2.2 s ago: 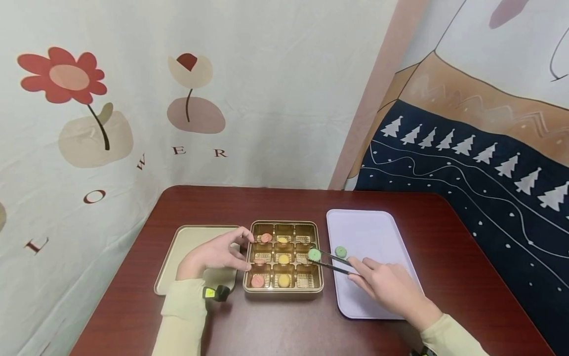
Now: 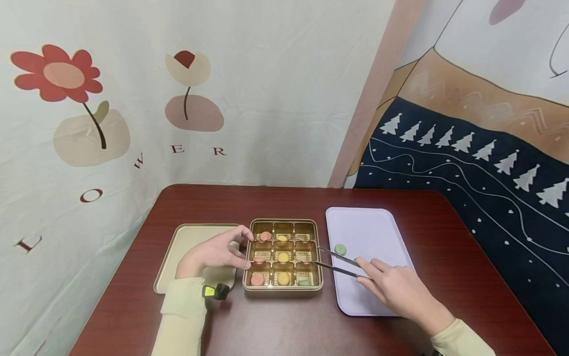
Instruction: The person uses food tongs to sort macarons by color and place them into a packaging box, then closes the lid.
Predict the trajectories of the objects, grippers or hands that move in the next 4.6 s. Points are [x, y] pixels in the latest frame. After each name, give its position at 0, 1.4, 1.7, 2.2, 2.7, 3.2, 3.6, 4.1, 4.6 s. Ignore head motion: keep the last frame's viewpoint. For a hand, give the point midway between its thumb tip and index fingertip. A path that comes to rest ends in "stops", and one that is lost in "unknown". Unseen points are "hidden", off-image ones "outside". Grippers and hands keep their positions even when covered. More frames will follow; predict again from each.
metal food tongs: [356, 269] [373, 262] [372, 263] [372, 263] [372, 262] [372, 258] [371, 253] [357, 253] [342, 255]
green macaron: [340, 249] [341, 248] [341, 249] [340, 248] [341, 247] [339, 241] [338, 235] [321, 236] [307, 241]
right hand: [349, 272] [368, 265] [366, 266] [364, 266] [365, 265] [365, 260] [364, 256] [349, 254] [333, 256]

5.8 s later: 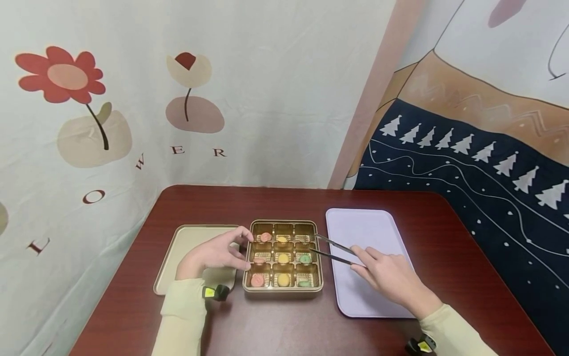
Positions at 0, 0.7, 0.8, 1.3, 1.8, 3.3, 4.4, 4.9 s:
metal food tongs: [353, 258] [376, 265] [379, 267] [399, 278] [415, 292] [419, 298] [416, 269] [382, 256]
green macaron: [383, 278] [383, 278] [383, 278] [383, 278] [383, 278] [383, 275] [379, 247] [347, 236]
right hand: [344, 258] [367, 266] [371, 268] [391, 280] [405, 294] [412, 304] [408, 275] [374, 259]

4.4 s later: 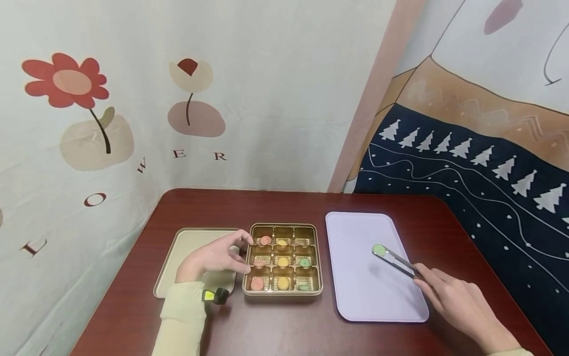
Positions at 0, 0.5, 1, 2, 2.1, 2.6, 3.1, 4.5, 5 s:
metal food tongs: [415, 272] [382, 259] [352, 247] [336, 241] [336, 242] [336, 241] [338, 242] [397, 243] [427, 251]
green macaron: [379, 250] [347, 239] [316, 232] [305, 231] [305, 230] [303, 242] stops
right hand: [408, 278] [374, 262] [343, 248] [331, 244] [330, 244] [332, 244] [334, 245] [393, 245] [423, 253]

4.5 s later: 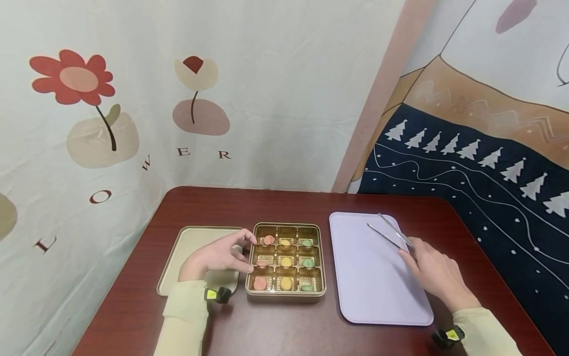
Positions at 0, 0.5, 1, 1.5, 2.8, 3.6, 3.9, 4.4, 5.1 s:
metal food tongs: [405, 245] [435, 254] [446, 262] [451, 270] [471, 292] stops
left hand: [245, 258] [246, 258] [246, 258] [246, 257] [246, 258] [220, 252] [193, 255] [171, 266] [165, 263]
right hand: [398, 247] [429, 256] [444, 267] [447, 276] [404, 241] [291, 242] [262, 246] [235, 250] [231, 253]

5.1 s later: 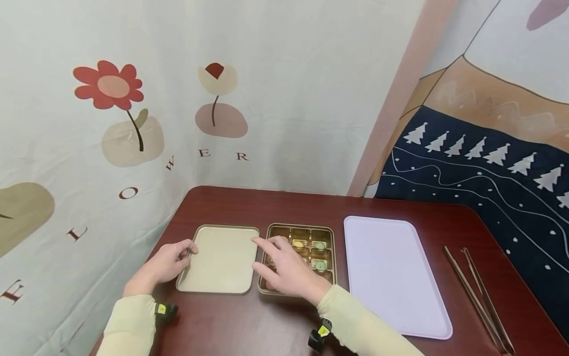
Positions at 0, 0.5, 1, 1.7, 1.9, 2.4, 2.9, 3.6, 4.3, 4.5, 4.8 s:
square gold metal lid: [220, 258] [213, 256] [224, 255] [259, 258] [278, 258] [301, 255] [305, 254] [305, 234] [301, 244] [300, 249] [299, 253]
left hand: [184, 257] [176, 250] [185, 247] [219, 254] [236, 253] [259, 251] [264, 250] [258, 243] [263, 234] [262, 244] [261, 242]
right hand: [245, 251] [244, 252] [250, 245] [288, 247] [305, 248] [329, 248] [333, 248] [336, 245] [329, 235] [326, 242] [324, 250]

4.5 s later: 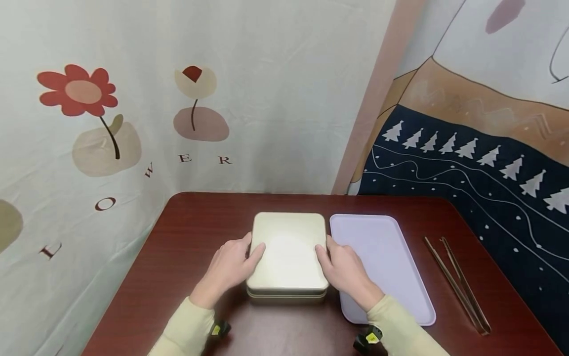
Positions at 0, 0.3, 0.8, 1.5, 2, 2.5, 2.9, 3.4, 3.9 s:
left hand: [250, 248] [249, 246] [249, 248] [251, 256] [250, 255] [266, 234] [268, 240] [269, 239] [275, 255]
right hand: [314, 241] [312, 249] [310, 254] [311, 251] [312, 247] [293, 233] [286, 240] [287, 240] [286, 254]

